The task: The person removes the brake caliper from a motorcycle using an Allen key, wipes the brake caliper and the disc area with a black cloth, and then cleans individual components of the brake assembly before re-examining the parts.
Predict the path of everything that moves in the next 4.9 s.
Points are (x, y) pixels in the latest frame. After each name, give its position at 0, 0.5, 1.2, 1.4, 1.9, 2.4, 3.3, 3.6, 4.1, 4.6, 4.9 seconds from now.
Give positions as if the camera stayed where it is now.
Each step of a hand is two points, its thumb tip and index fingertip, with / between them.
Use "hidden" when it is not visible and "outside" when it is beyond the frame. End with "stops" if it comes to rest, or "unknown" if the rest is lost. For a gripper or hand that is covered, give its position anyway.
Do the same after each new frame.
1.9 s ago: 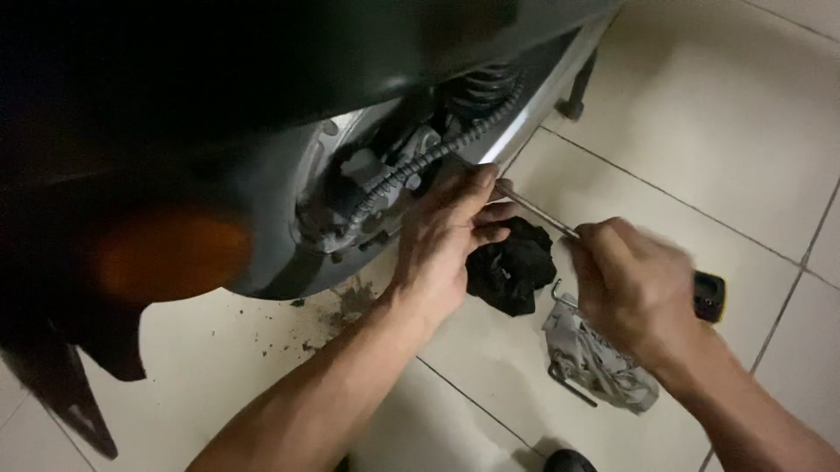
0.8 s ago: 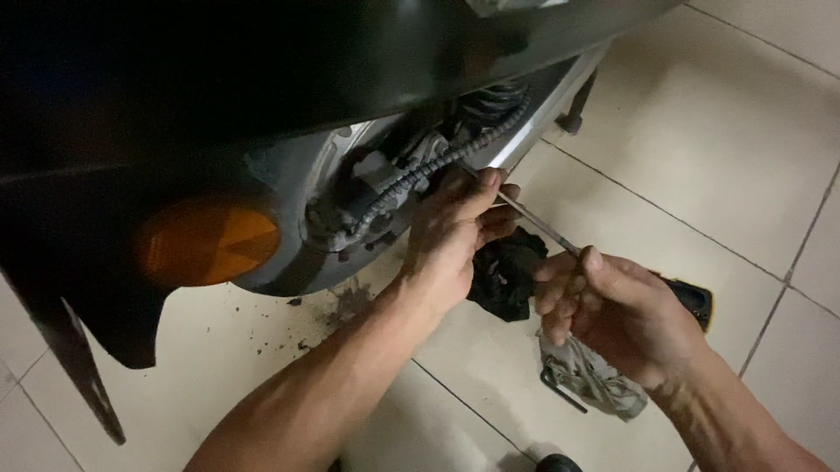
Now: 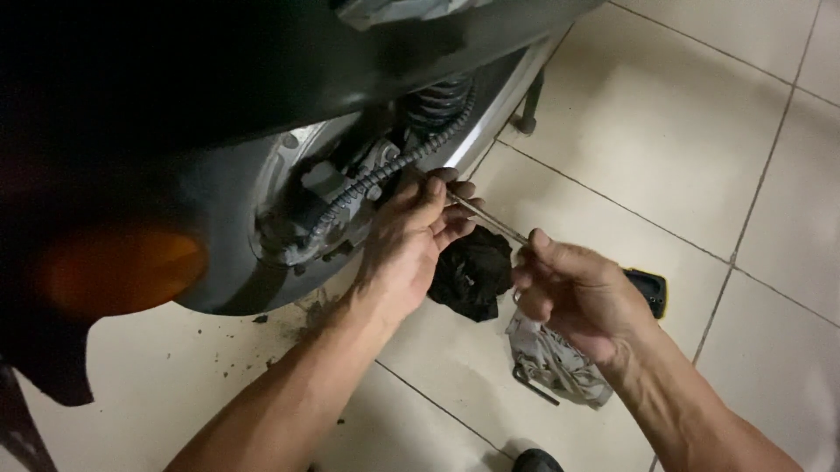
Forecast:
long silver Allen key: (512, 235) (515, 230) (515, 238) (509, 233) (508, 245) (484, 246) (479, 341) (475, 351) (483, 331) (478, 327) (476, 324)
small metal bolt: hidden hidden hidden hidden hidden hidden (451, 275) (431, 299) (402, 335) hidden hidden
left hand: (437, 178)/(452, 173) (439, 171)/(448, 170) (433, 177)/(448, 174) (431, 176)/(447, 173) (439, 180)/(448, 177) (395, 173)/(414, 162) (461, 281)/(456, 286) (453, 301)/(446, 303) (427, 329)/(418, 336) (322, 268)/(345, 258) (301, 261)/(314, 252)
right hand: (534, 233)/(517, 266) (523, 256)/(497, 265) (542, 235)/(524, 263) (528, 247)/(533, 242) (511, 267)/(505, 264) (504, 272)/(511, 257) (489, 389)/(487, 385) (483, 392)/(479, 392) (488, 360)/(494, 364) (426, 283)/(444, 276) (304, 247)/(367, 207)

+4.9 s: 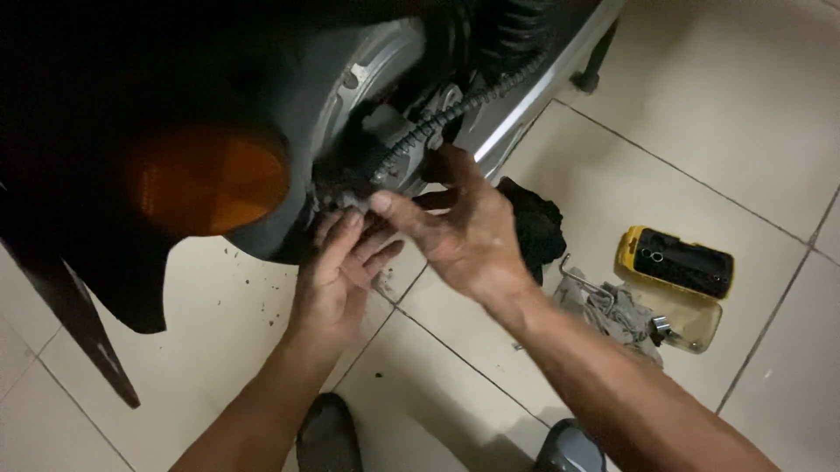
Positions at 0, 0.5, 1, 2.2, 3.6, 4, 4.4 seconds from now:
grey metal brake caliper: (378, 160) (380, 155) (382, 153) (475, 261) (515, 204) (545, 210) (573, 208)
left hand: (356, 211)/(369, 204) (349, 182)/(369, 181) (344, 180)/(353, 167) (396, 314)/(441, 278) (394, 288)/(401, 183) (466, 314)/(413, 179) (523, 345)/(433, 170)
right hand: (368, 193)/(428, 157) (362, 165)/(423, 165) (372, 153)/(423, 177) (545, 285)/(493, 242) (565, 202)/(532, 185) (631, 168)/(548, 173) (729, 193)/(561, 179)

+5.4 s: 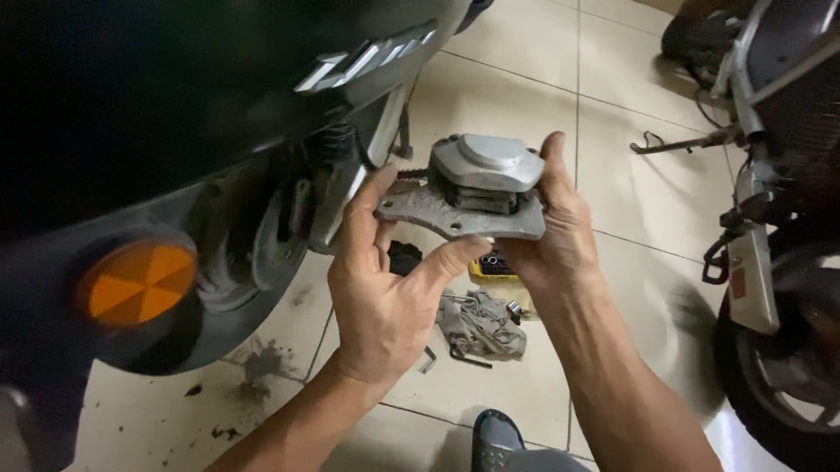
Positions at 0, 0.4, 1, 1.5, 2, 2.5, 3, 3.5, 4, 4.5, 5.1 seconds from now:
long silver Allen key: (428, 354) (428, 354) (428, 354) (428, 354) (428, 354) (428, 354) (428, 354) (428, 354) (417, 342) (393, 363) (360, 386)
grey metal brake caliper: (475, 187) (476, 182) (443, 228) (342, 315) (343, 303) (344, 290) (355, 281) (354, 276) (361, 265) stops
left hand: (478, 241)/(401, 170) (485, 230)/(406, 157) (416, 285)/(350, 198) (299, 311)/(325, 306) (364, 294)/(351, 288) (360, 289)/(362, 279) (378, 288)/(361, 263) (381, 283)/(359, 260) (384, 271)/(380, 262) (416, 347)/(389, 352) (371, 388)/(366, 401)
right hand: (556, 136)/(484, 146) (552, 140)/(476, 152) (533, 178)/(483, 176) (335, 372)/(363, 308) (342, 343)/(362, 288) (407, 294)/(417, 269) (414, 287)/(411, 270) (394, 297)/(396, 291) (397, 305)/(397, 290) (407, 322)/(412, 317) (415, 341)/(413, 333)

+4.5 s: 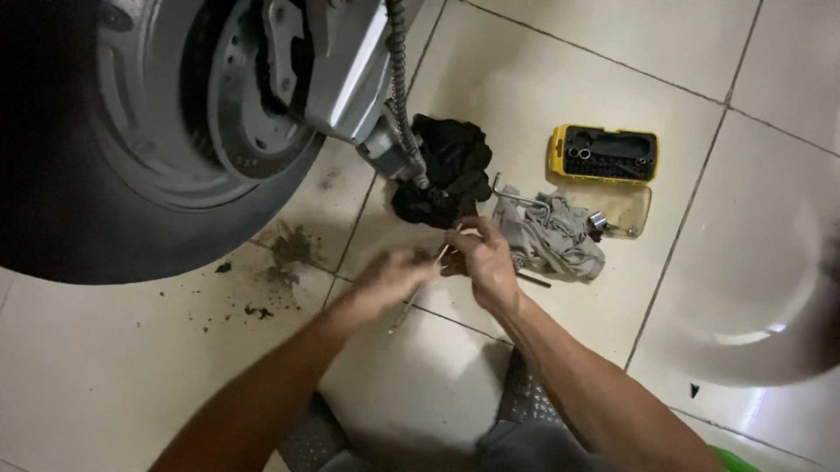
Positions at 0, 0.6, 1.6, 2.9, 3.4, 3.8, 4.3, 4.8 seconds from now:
long silver Allen key: (423, 285) (388, 292) (392, 319) stops
black cloth: (445, 170) (445, 170) (445, 158) (414, 211) (311, 203) (285, 219) (267, 226) (288, 228)
left hand: (455, 269)/(423, 261) (400, 296)/(394, 306) (361, 207)/(371, 216) (412, 274)/(371, 226) (388, 226)/(361, 206) (350, 240)/(350, 225) (355, 243)/(350, 272) (366, 261)/(359, 268)
right hand: (448, 232)/(456, 224) (457, 249)/(457, 238) (452, 197)/(456, 187) (447, 187)/(439, 166) (271, 78)/(230, 23) (262, 87)/(235, 61) (239, 65)/(251, 50) (256, 69)/(254, 66)

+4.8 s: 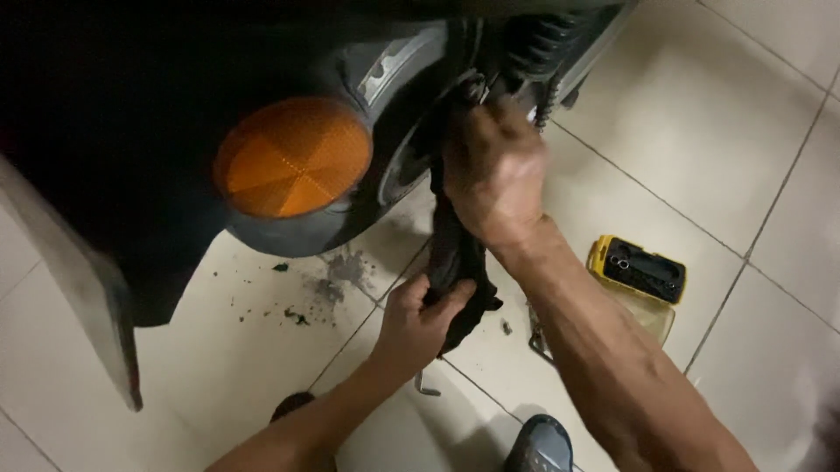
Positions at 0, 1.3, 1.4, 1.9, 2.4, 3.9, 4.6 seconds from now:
black cloth: (454, 243) (418, 257) (418, 253) (419, 246) (412, 238) (412, 225) (419, 221)
left hand: (464, 291)/(452, 296) (407, 291)/(388, 294) (402, 258)/(372, 239) (422, 173)/(401, 182) (399, 172)/(391, 181) (404, 191)/(390, 199) (412, 165)/(405, 186)
right hand: (455, 128)/(457, 127) (447, 196)/(444, 203) (440, 184)/(447, 195) (434, 184)/(432, 183) (433, 177)/(437, 176) (429, 173)/(431, 171) (429, 177)/(427, 177)

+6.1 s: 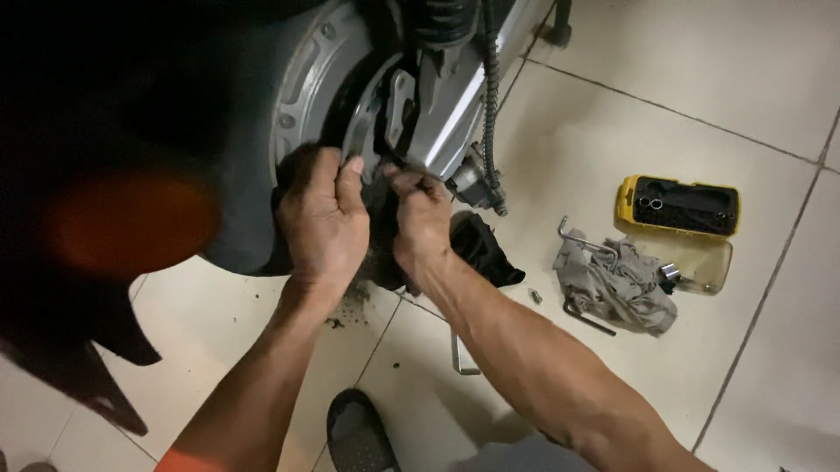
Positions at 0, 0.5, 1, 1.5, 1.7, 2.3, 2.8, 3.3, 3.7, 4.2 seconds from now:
black cloth: (383, 229) (382, 224) (391, 239) (378, 227) (385, 233) (381, 230) (367, 216) (367, 218) (371, 225) (363, 213)
left hand: (355, 159)/(350, 160) (353, 174)/(348, 178) (363, 199)/(356, 211) (351, 197)/(341, 197) (362, 211)/(354, 215) (352, 198)/(351, 214) (350, 181)/(354, 186) (355, 188)/(344, 186) (350, 188)/(353, 212) (343, 189)/(351, 207)
right hand: (384, 162)/(385, 172) (389, 165)/(384, 171) (407, 168)/(402, 163) (377, 177)/(382, 182) (389, 168)/(385, 173) (376, 175)/(380, 183) (369, 176)/(370, 170) (365, 186)/(365, 175) (381, 203)/(374, 189) (372, 204)/(365, 189)

